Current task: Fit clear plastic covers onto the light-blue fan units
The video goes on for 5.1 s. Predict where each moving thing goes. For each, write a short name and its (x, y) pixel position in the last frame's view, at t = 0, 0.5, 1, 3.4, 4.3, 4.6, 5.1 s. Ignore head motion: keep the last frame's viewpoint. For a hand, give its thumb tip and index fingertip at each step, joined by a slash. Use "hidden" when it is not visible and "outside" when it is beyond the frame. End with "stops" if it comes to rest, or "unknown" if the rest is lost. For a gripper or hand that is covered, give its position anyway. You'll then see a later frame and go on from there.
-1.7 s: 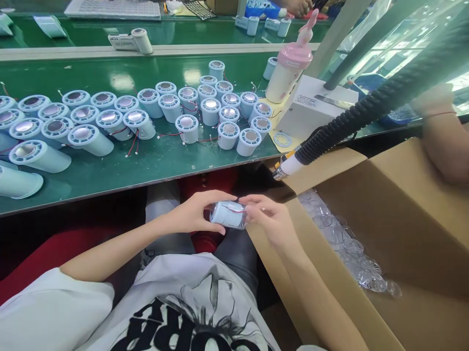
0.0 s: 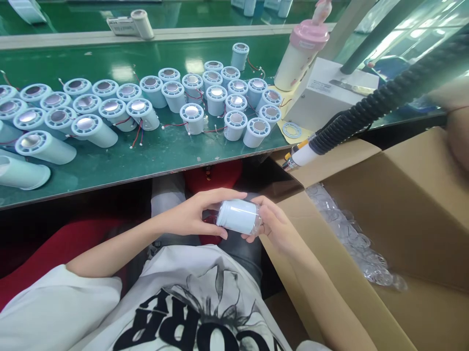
light-blue fan unit: (237, 215) (278, 177) (270, 189) hidden (205, 34) stops
light-blue fan unit: (193, 118) (193, 118) (193, 118) hidden (197, 146) (216, 213) (233, 203)
clear plastic cover: (243, 216) (280, 181) (273, 191) hidden (205, 37) stops
clear plastic cover: hidden hidden hidden (383, 256) (342, 204) (249, 192) (247, 207)
left hand: (227, 238)/(246, 195) (268, 183)/(277, 162) (251, 207)/(267, 173) unknown
right hand: (258, 203)/(249, 206) (290, 180)/(274, 183) (282, 182)/(271, 193) (391, 241)/(399, 242) (361, 205)/(334, 194) (248, 206)/(234, 185) (251, 202)/(251, 217)

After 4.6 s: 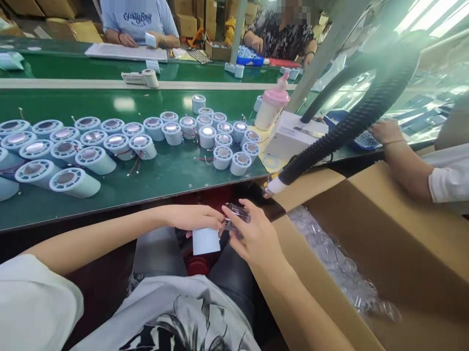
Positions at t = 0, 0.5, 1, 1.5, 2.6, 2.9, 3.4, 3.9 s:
light-blue fan unit: (206, 239) (221, 229) (224, 229) (227, 233) (247, 231) (242, 242) (237, 247) (238, 251)
clear plastic cover: (236, 217) (232, 232) (229, 231) (232, 234) (253, 234) (248, 244) (243, 249) (242, 252)
left hand: (225, 230)/(221, 241) (225, 250)/(231, 217) (224, 241)/(233, 214) (221, 257)/(236, 212) (230, 251)/(249, 215) (223, 265)/(246, 224) (220, 269)/(245, 229) (220, 273)/(245, 233)
right hand: (235, 231)/(222, 211) (237, 227)/(237, 242) (234, 252)/(231, 230) (238, 258)/(241, 227) (247, 256)/(254, 229) (248, 264)/(251, 234) (253, 240)/(247, 240) (255, 228)/(231, 254)

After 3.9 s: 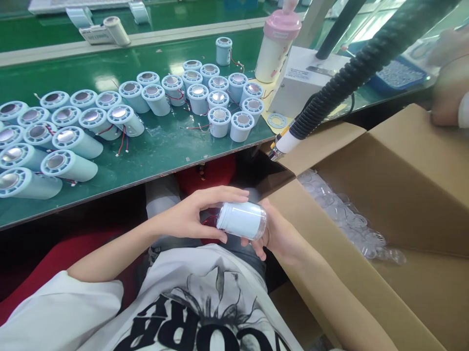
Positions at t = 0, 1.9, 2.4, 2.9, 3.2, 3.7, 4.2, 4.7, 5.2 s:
light-blue fan unit: (240, 220) hidden (182, 34) stops
light-blue fan unit: (219, 121) (219, 121) (216, 119) (198, 155) (214, 213) (225, 206) (235, 209) (235, 214) (237, 219)
clear plastic cover: (246, 221) hidden (182, 37) stops
clear plastic cover: hidden hidden hidden (321, 209) (243, 198) (239, 209) (243, 210) (240, 214) (242, 220)

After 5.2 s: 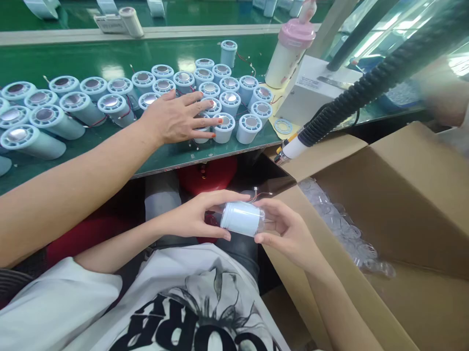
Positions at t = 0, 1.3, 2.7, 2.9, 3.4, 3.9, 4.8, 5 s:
light-blue fan unit: (240, 218) (238, 216) hidden hidden (223, 43) stops
light-blue fan unit: (224, 127) (224, 127) (224, 127) (224, 127) (226, 126) (227, 215) (243, 208) (245, 212)
clear plastic cover: (247, 219) (245, 217) hidden hidden (223, 45) stops
clear plastic cover: hidden hidden hidden hidden (356, 189) (257, 195) (252, 210) (253, 215)
right hand: (252, 238)/(254, 207) (270, 220)/(247, 199) unknown

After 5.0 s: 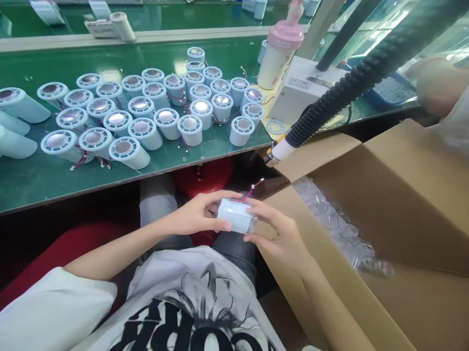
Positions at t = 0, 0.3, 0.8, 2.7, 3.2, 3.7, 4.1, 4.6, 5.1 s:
light-blue fan unit: (234, 215) (235, 219) (235, 220) (34, 173) outside outside outside hidden hidden
light-blue fan unit: (191, 130) (191, 130) (191, 130) (191, 130) (191, 130) (187, 131) (190, 173) (221, 195) (230, 196)
clear plastic cover: (243, 218) (243, 221) (243, 222) hidden hidden hidden (249, 202) (237, 199) (239, 197)
left hand: (233, 229)/(243, 197) (228, 242)/(245, 199) (227, 242)/(246, 200) (64, 181)/(56, 162) outside (206, 133)/(184, 130) (187, 155)/(194, 158) (229, 198)/(230, 184) (231, 211)/(236, 183)

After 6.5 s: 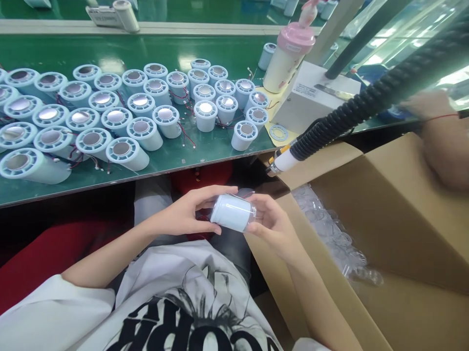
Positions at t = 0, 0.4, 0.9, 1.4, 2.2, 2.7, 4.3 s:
light-blue fan unit: (232, 213) (235, 218) (246, 196) (257, 185) (241, 222) (242, 228) hidden
clear plastic cover: (239, 214) (243, 220) (251, 200) (262, 188) (250, 224) (249, 230) hidden
left hand: (224, 235)/(239, 192) (224, 240)/(243, 194) (245, 207)/(248, 177) (261, 187)/(260, 171) (228, 244)/(256, 203) (225, 249)/(255, 211) unknown
right hand: (246, 224)/(247, 203) (248, 239)/(252, 207) (263, 207)/(260, 195) (276, 193)/(268, 186) (255, 244)/(262, 211) (266, 212)/(254, 222) (316, 187)/(312, 189)

